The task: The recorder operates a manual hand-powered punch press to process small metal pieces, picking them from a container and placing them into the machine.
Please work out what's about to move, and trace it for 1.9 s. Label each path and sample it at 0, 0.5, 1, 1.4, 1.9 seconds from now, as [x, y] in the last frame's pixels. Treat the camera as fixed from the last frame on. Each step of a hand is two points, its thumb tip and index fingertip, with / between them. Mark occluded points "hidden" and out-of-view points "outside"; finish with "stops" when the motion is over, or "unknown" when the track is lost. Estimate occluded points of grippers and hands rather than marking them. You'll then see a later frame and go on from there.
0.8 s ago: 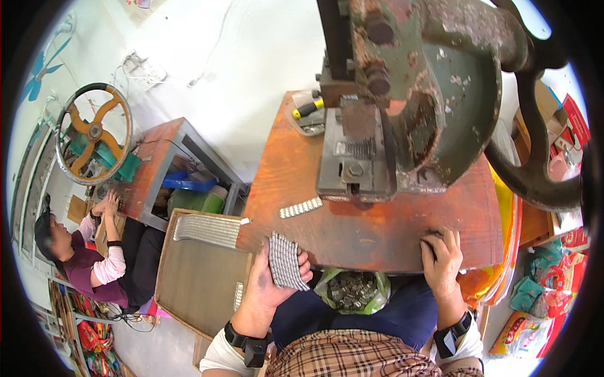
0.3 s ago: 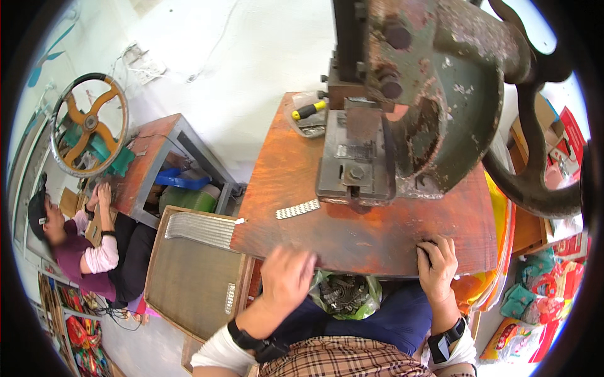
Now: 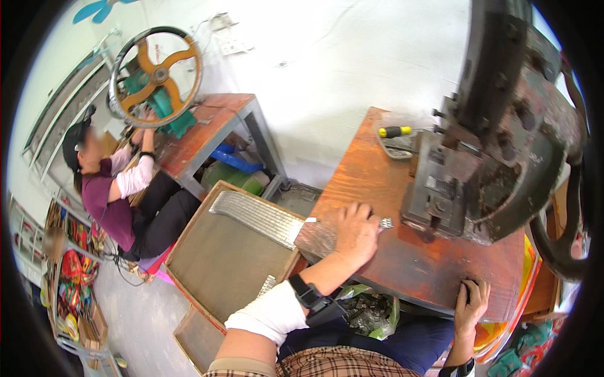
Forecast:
stack of silver metal strips: [245, 217] [218, 200] [224, 204] [223, 205] [222, 200]
left hand: [380, 232]/[375, 217] [221, 201]/[213, 202] [225, 210]/[217, 203] stops

